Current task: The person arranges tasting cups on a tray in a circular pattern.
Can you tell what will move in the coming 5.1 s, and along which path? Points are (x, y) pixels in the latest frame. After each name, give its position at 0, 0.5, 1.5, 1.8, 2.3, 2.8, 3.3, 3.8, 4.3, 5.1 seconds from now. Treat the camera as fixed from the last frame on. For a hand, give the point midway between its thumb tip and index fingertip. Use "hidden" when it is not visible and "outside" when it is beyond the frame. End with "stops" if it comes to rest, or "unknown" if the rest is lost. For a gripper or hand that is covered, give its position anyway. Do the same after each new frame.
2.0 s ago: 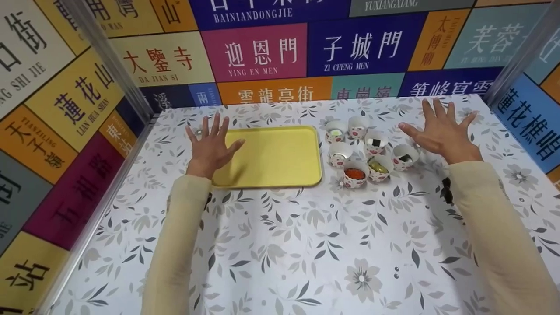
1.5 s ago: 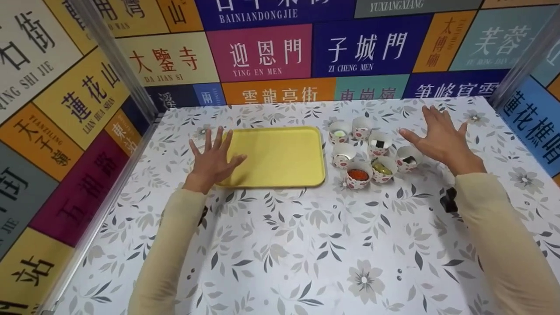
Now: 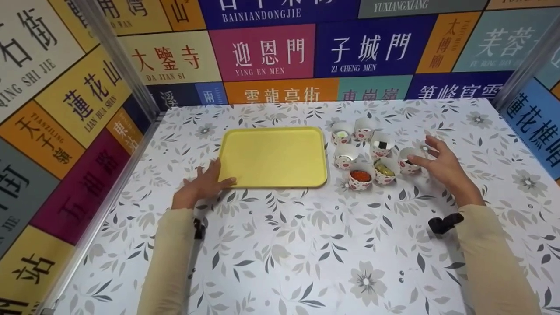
paper cup with small dark-and-white food piece: (411, 161) (411, 161) (411, 161) (411, 160) (411, 161) (412, 158) (412, 151) (408, 148) (399, 145) (377, 129)
right hand: (422, 141) (419, 143) (415, 147) (416, 148) (413, 151) (415, 146) (415, 141) (411, 139) (401, 135) (378, 121)

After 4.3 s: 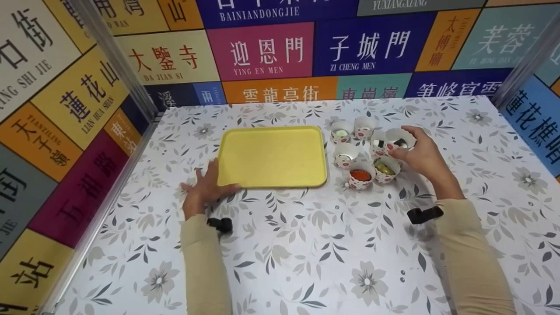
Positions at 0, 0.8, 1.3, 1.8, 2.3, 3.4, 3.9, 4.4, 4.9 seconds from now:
paper cup with small dark-and-white food piece: (399, 144) (377, 128) (361, 124) (338, 122) (317, 123) (290, 130) (286, 132) (282, 135) (273, 139)
right hand: (401, 133) (378, 120) (362, 116) (342, 115) (322, 117) (294, 126) (290, 128) (288, 130) (278, 132)

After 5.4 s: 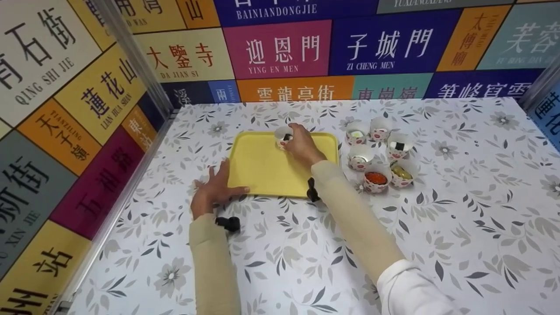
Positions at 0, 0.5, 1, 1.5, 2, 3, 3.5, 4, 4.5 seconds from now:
right hand: (291, 131) (297, 134) (297, 134) (304, 128) (318, 125) (389, 138) (410, 150) (412, 156) (409, 161)

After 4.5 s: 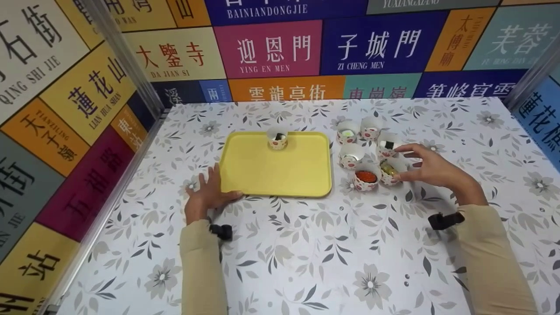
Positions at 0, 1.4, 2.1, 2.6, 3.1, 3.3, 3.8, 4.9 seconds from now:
paper cup with yellow-green food: (392, 172) (393, 172) (393, 167) (390, 158) (374, 161) (364, 159) (350, 153) (305, 151)
right hand: (398, 160) (393, 165) (395, 160) (392, 151) (378, 153) (368, 152) (354, 145) (312, 144)

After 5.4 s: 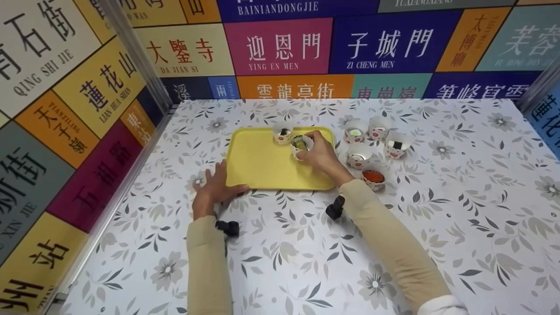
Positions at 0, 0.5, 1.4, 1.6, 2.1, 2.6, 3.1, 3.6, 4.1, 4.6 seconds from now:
right hand: (308, 141) (305, 140) (304, 136) (304, 136) (305, 135) (312, 130) (328, 131) (362, 133) (386, 128) (401, 126)

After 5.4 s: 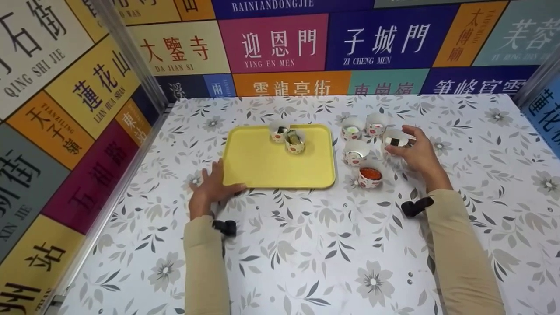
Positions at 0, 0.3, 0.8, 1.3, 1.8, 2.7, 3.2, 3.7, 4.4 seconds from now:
paper cup with seaweed-wrapped rice ball: (396, 143) (395, 142) (396, 142) (397, 139) (393, 133) (365, 136) (333, 142) (309, 153) (301, 159)
right hand: (399, 131) (400, 131) (399, 133) (400, 128) (396, 121) (368, 124) (336, 132) (312, 145) (305, 152)

